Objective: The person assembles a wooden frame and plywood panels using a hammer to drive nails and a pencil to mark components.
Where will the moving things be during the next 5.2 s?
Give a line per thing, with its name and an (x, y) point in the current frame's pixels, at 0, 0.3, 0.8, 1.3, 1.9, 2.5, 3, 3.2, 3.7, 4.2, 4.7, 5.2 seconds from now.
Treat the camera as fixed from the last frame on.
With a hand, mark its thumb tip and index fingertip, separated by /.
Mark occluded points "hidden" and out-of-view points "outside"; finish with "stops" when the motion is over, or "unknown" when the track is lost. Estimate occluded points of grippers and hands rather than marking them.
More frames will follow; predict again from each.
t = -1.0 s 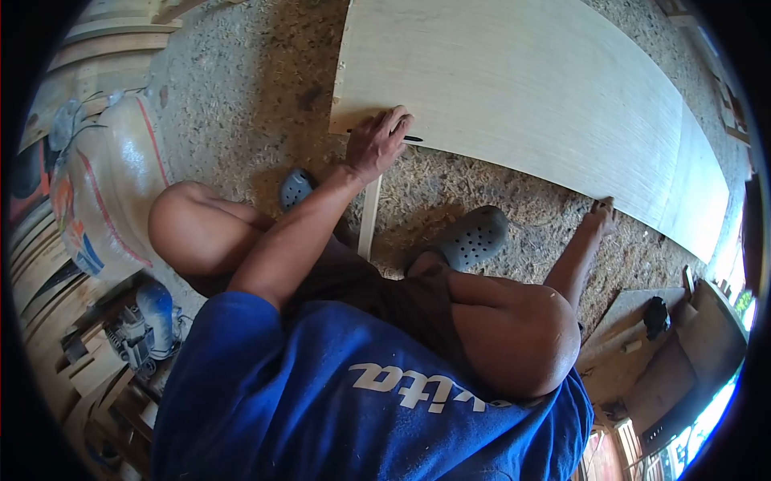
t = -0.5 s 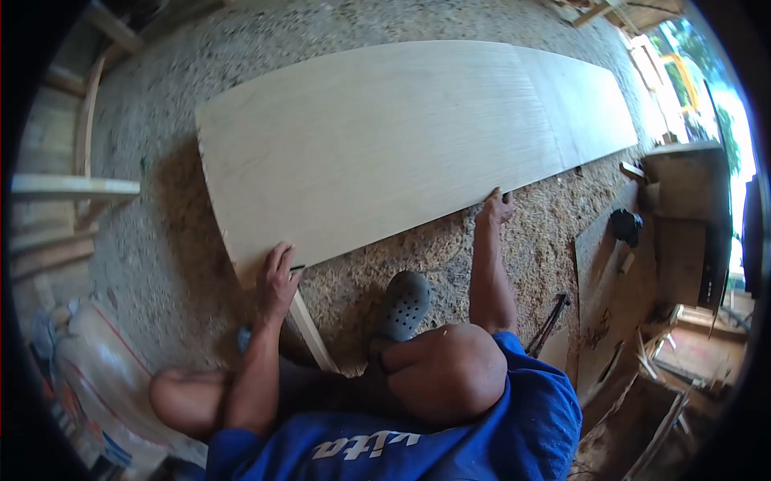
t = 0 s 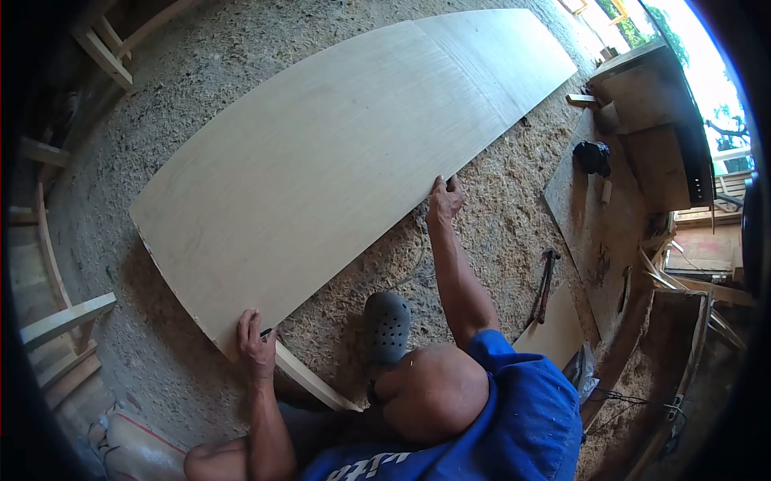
black marking pencil: (263, 334) (263, 333) (260, 336) (190, 332) (193, 327) stops
left hand: (273, 333)/(260, 314) (273, 333)/(259, 313) (273, 338)/(246, 311) (194, 315)/(197, 324) (194, 311)/(199, 325) (192, 307)/(195, 319) (194, 308)/(196, 320) (196, 307)/(195, 322) (196, 309)/(195, 316) (194, 307)/(197, 318) (194, 307)/(197, 324) (194, 307)/(197, 317)

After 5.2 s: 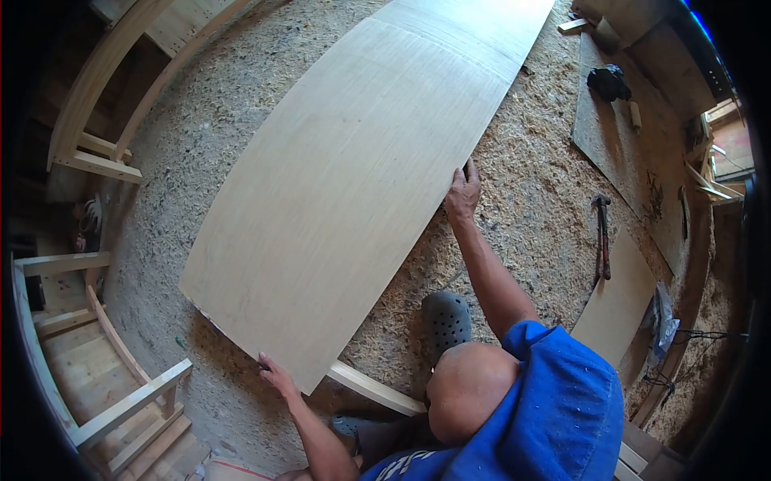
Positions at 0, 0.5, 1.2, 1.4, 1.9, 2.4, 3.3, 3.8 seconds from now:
large pale plywood panel: (343, 190) (343, 189) (333, 203) (337, 198) (338, 196) (322, 205) (210, 149) (210, 149)
black marking pencil: (263, 367) (263, 365) (263, 364) (261, 366) (259, 367) (246, 385) (312, 437) outside
left hand: (260, 354)/(268, 361) (259, 353)/(266, 361) (259, 353)/(272, 358) (259, 356)/(270, 351) (259, 355)/(271, 348) (242, 377)/(252, 382) (154, 370)/(160, 365) unknown
right hand: (459, 167)/(467, 155) (458, 167)/(466, 155) (457, 168)/(461, 154) (455, 167)/(461, 155) (457, 167)/(463, 156) (445, 175)/(441, 175) (311, 191)/(315, 189) (671, 411)/(659, 401)

